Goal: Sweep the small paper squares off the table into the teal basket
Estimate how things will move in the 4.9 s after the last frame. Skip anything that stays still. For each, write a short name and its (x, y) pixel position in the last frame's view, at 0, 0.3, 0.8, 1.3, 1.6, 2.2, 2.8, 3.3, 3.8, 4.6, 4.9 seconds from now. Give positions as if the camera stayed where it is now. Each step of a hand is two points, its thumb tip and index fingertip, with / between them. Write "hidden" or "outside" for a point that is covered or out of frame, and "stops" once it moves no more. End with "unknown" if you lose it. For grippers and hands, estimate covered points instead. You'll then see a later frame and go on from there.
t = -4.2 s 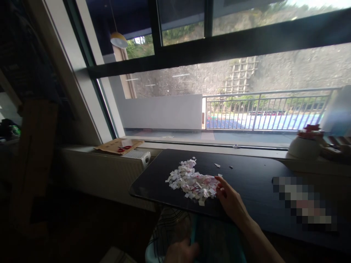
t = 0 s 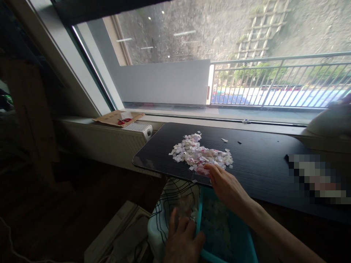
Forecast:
teal plastic basket: (224, 228) (224, 225) (222, 222) (225, 223) (226, 219) (220, 219) stops
translucent pink plastic ruler: (202, 169) (203, 169) (204, 174) (202, 178) (223, 177) (223, 177) (219, 175) (232, 172) (240, 175) hidden hidden
left hand: (200, 246)/(200, 242) (206, 246)/(201, 236) (202, 246)/(200, 234) (206, 242)/(204, 233) (205, 240)/(204, 233) (192, 230)/(195, 230) (193, 233)/(195, 230) (194, 233)/(195, 230) (193, 235)/(194, 229) (192, 235)/(194, 230) (196, 237)/(196, 231)
right hand: (213, 175)/(204, 168) (214, 175)/(205, 169) (214, 177)/(205, 171) (211, 182)/(203, 177) (235, 183)/(228, 176) (234, 179)/(227, 174) (224, 176)/(220, 167) (240, 171)/(237, 163) (205, 182)/(204, 181) (218, 169)/(213, 169) (218, 171)/(215, 172)

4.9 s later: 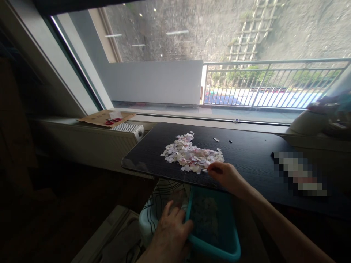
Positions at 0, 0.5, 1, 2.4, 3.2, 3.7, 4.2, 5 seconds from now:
teal plastic basket: (212, 221) (225, 228) (231, 227) stops
translucent pink plastic ruler: hidden hidden hidden hidden (218, 167) (223, 171) (224, 172) (228, 176)
left hand: (188, 240)/(189, 233) (201, 261)/(205, 231) (195, 208)/(194, 206) (194, 168)/(198, 171) (192, 184)/(196, 184) (197, 215)/(200, 204) (201, 251)/(204, 241) (199, 254)/(204, 244)
right hand: (210, 171)/(207, 172) (215, 173)/(211, 172) (214, 173)/(211, 173) (216, 171)/(212, 172) (207, 171)/(207, 173) (225, 172)/(225, 169) (230, 174)/(230, 167) (237, 176)/(231, 173)

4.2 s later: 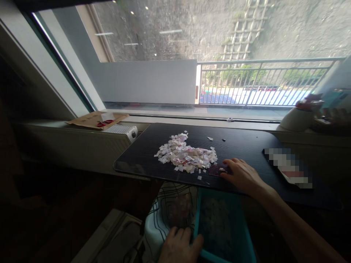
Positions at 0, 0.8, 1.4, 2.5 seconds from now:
teal plastic basket: (222, 226) (222, 225) (242, 233) (210, 218)
translucent pink plastic ruler: (218, 171) (221, 174) (211, 181) (214, 180)
left hand: (196, 250)/(199, 240) (194, 253)/(199, 243) (218, 256)/(219, 244) (183, 245)/(187, 240)
right hand: (223, 172)/(224, 165) (229, 174)/(224, 171) (220, 184)/(215, 180) (224, 179)/(216, 176)

